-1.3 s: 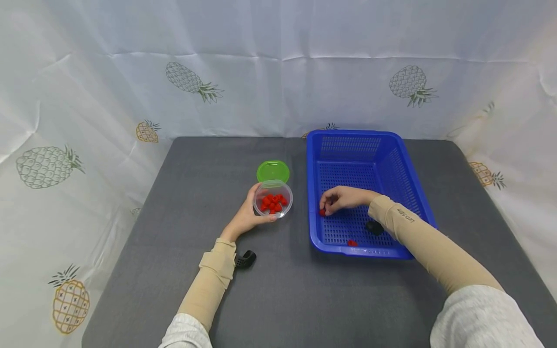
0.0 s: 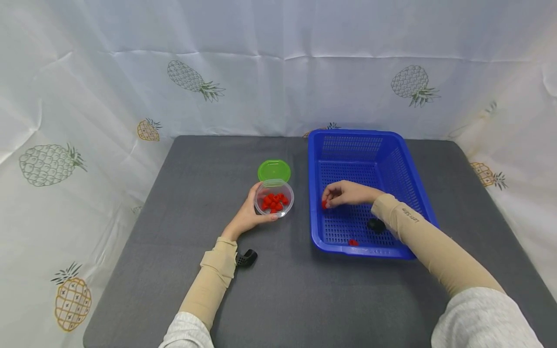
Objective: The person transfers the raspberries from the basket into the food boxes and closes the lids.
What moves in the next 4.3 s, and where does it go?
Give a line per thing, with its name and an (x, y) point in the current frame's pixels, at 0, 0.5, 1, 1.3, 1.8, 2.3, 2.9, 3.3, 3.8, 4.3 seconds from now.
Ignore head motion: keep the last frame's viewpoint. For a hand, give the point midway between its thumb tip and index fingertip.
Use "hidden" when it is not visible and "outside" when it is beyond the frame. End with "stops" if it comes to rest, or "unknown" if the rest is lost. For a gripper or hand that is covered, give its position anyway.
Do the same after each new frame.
red raspberry: (325, 204) (326, 190) (315, 173) (298, 169) (280, 174) (272, 180) hidden hidden hidden hidden
left hand: (270, 200) (270, 200) (268, 200) (268, 200) (268, 199) (269, 199) (267, 199) (261, 193) (234, 149) (235, 148)
right hand: (327, 206) (328, 189) (317, 170) (299, 166) (279, 171) (271, 178) (272, 184) (273, 169) (292, 134) (289, 143)

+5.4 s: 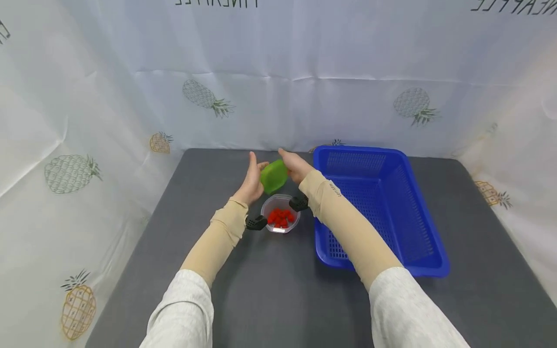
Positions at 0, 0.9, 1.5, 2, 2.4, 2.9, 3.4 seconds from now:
green food box lid: (274, 176) (280, 192) (280, 213) stops
left hand: (258, 158) (270, 201) (268, 232) (270, 232) (276, 231) (276, 231) (271, 227)
right hand: (279, 154) (292, 203) (292, 232) (291, 231) (292, 233) (289, 233) (288, 236)

